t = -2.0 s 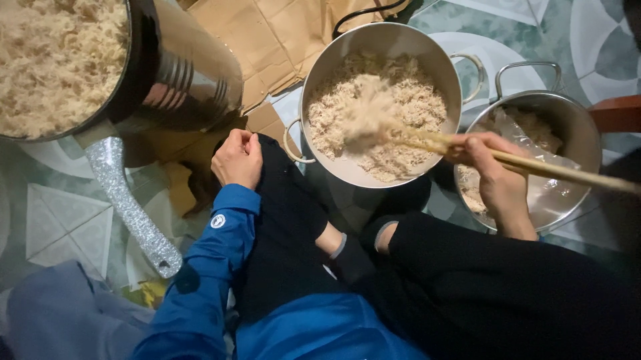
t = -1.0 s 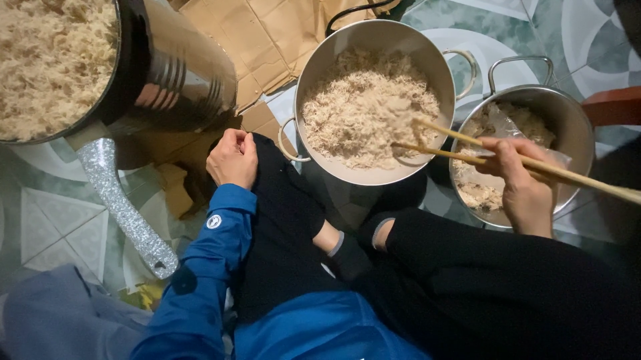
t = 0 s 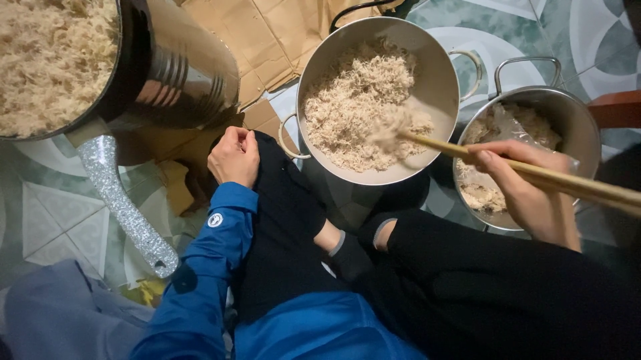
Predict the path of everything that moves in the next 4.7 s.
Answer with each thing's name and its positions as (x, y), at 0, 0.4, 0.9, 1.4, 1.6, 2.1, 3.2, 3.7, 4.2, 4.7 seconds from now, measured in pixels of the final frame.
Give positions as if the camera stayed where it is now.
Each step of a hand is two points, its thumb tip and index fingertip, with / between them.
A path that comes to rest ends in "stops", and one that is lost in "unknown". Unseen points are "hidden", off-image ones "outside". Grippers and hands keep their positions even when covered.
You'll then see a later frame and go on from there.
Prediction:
pair of long wooden chopsticks: (521, 170) (508, 165) (478, 123) (464, 154) (490, 131) (487, 141) (485, 151) (501, 120) (486, 132) (496, 133)
right hand: (480, 156)/(470, 148) (455, 146)/(445, 141) (449, 104)/(436, 104) (413, 143)/(404, 139) (455, 107)/(446, 103) (443, 132)/(427, 123) (454, 148)/(438, 145) (478, 104)/(473, 96) (472, 128)/(460, 124) (479, 124)/(470, 120)

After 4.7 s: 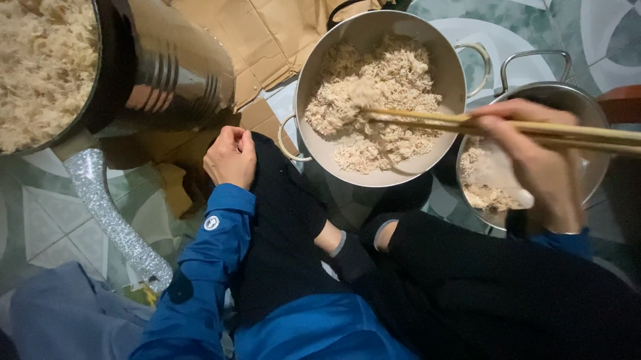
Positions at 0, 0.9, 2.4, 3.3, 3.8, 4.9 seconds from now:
pair of long wooden chopsticks: (501, 127) (505, 160) (484, 146) (515, 124) (500, 153) (475, 124)
right hand: (483, 118)/(473, 114) (440, 155)/(432, 148) (430, 138)/(419, 135) (506, 111)/(498, 107) (446, 129)/(436, 129) (424, 108)/(421, 108)

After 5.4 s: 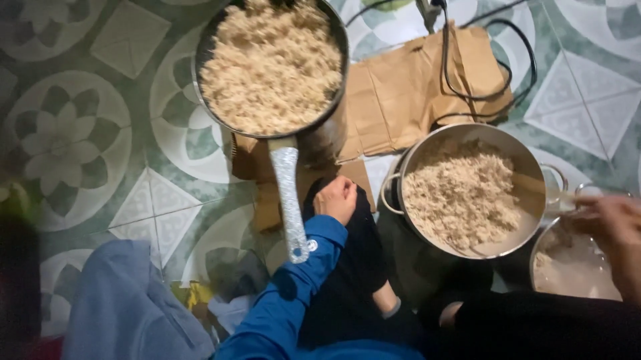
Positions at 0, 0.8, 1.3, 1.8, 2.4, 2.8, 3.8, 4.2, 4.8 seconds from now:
pair of long wooden chopsticks: (576, 200) (521, 62) (543, 1) (545, 43) (517, 50) (493, 40) (470, 54) (463, 73) (462, 64)
frying pan with speckled handle: (270, 66) (324, 58) (342, 25) (353, 81) (322, 64) (321, 69) (317, 67) (322, 70) (323, 62)
left hand: (353, 186)/(350, 189) (348, 192)/(357, 191) (366, 201)/(363, 207) (368, 234)/(362, 239) (352, 199)/(349, 205) (353, 200)/(350, 204) (349, 193)/(342, 193) (346, 187)/(344, 194) (384, 157)/(380, 152)
right hand: (583, 202)/(568, 204) (478, 46)/(461, 50) outside (596, 16)/(562, 32) (538, 28)/(514, 31) (440, 29)/(420, 26) (421, 49)/(410, 49) (395, 73)/(387, 71) (393, 64)/(385, 59)

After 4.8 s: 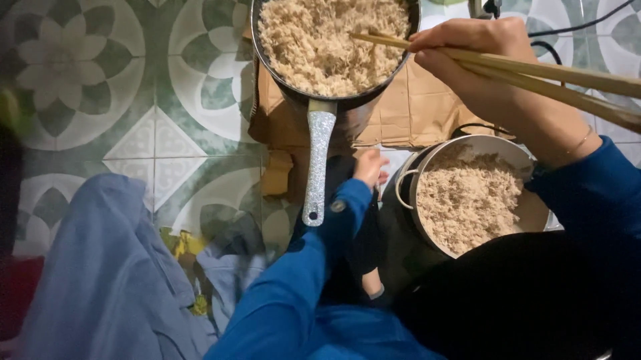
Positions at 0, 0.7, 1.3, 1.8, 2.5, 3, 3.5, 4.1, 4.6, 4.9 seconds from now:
pair of long wooden chopsticks: (496, 65) (488, 69) (536, 7) (564, 14) (574, 1) outside outside outside (564, 11) (533, 12)
frying pan with speckled handle: (335, 35) (335, 35) (335, 35) (335, 35) (350, 7) outside (368, 22) (344, 38) (338, 44) (342, 44)
left hand: (384, 157)/(381, 152) (375, 146)/(368, 137) (347, 198)/(350, 194) (334, 201)/(342, 197) (349, 178)/(343, 181) (326, 181)/(321, 187) (349, 205)/(341, 205) (343, 193)/(338, 197) (341, 186)/(335, 189) (323, 176)/(335, 186)
right hand: (417, 52)/(410, 46) (420, 54)/(413, 48) outside (508, 1)/(500, 10) outside outside outside outside (513, 1)/(496, 10) outside

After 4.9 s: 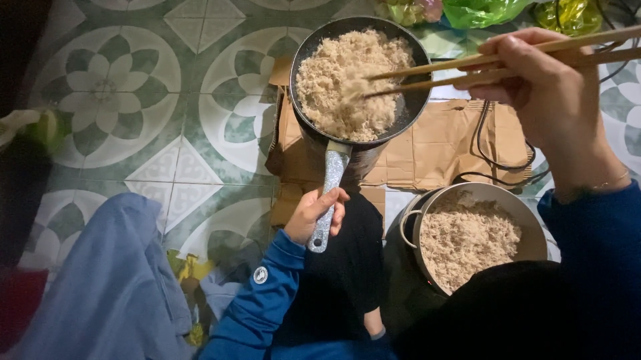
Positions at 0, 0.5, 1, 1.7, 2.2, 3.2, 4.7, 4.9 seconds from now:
pair of long wooden chopsticks: (501, 66) (507, 68) (506, 88) (496, 74) (488, 101) (492, 79) (501, 53) (508, 44)
left hand: (336, 190)/(345, 200) (341, 191)/(347, 200) (341, 192)/(347, 199) (360, 231)/(360, 223) (360, 229)/(362, 227) stops
right hand: (498, 44)/(482, 50) (484, 49)/(473, 58) (440, 74)/(427, 80) (457, 58)/(446, 57) (424, 101)/(416, 101) (451, 70)/(449, 70) (531, 19)/(512, 34) (554, 14)/(526, 34)

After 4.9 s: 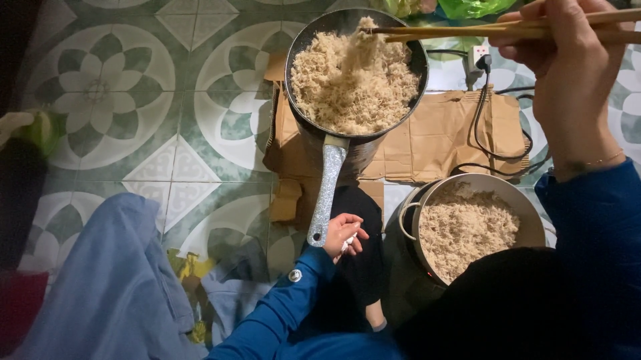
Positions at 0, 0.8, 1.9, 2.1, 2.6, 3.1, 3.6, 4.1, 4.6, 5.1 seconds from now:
pair of long wooden chopsticks: (506, 30) (494, 75) (504, 54) (492, 76) (498, 59) (485, 57) (490, 65) (474, 67) (465, 70) (456, 76)
right hand: outside/(524, 19) (436, 60)/(427, 63) (470, 38)/(462, 40) (446, 67)/(433, 69) (462, 51)/(458, 48) (461, 36)/(455, 44) (447, 56)/(437, 61) (458, 50)/(451, 58) (445, 52)/(435, 56) (431, 63)/(424, 61)

